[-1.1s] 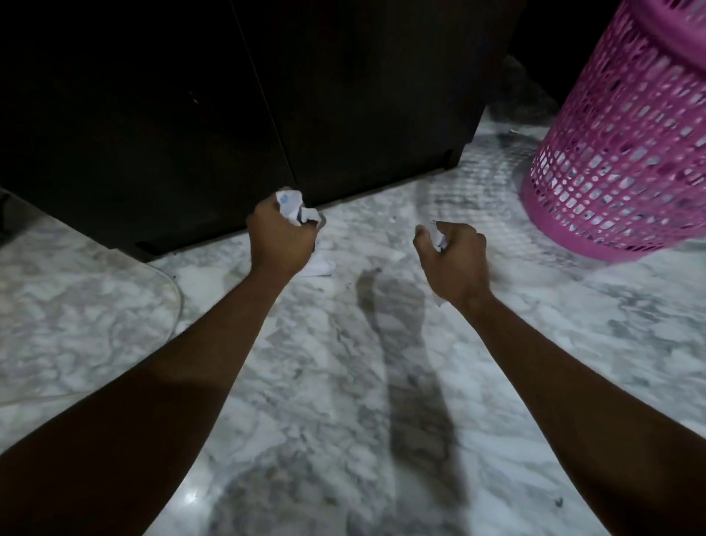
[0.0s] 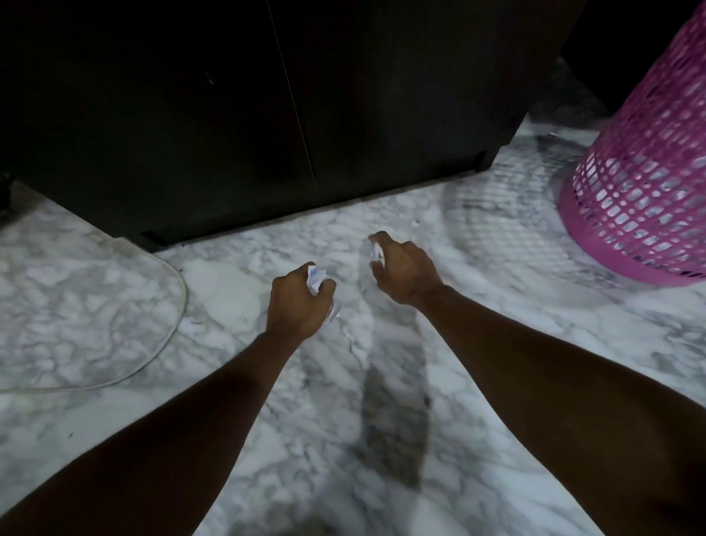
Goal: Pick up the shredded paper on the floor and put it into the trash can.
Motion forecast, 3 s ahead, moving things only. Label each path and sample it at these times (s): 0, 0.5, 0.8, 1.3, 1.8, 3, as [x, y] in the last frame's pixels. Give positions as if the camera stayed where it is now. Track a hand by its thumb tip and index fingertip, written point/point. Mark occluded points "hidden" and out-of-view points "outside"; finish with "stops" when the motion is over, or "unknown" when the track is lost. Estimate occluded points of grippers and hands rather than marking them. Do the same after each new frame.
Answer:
crumpled white paper scraps with blue print: [318, 283] [352, 294] [358, 294] [419, 291] outside outside
small wad of white paper scraps: [377, 253] [397, 270] [419, 296] [494, 298] hidden outside
left hand: [321, 283]/[314, 297] [365, 291]/[353, 291] [365, 293]/[361, 301] [435, 294]/[425, 304] outside outside
right hand: [376, 257]/[373, 236] [386, 265]/[395, 262] [407, 288]/[416, 289] [474, 281]/[489, 291] outside outside

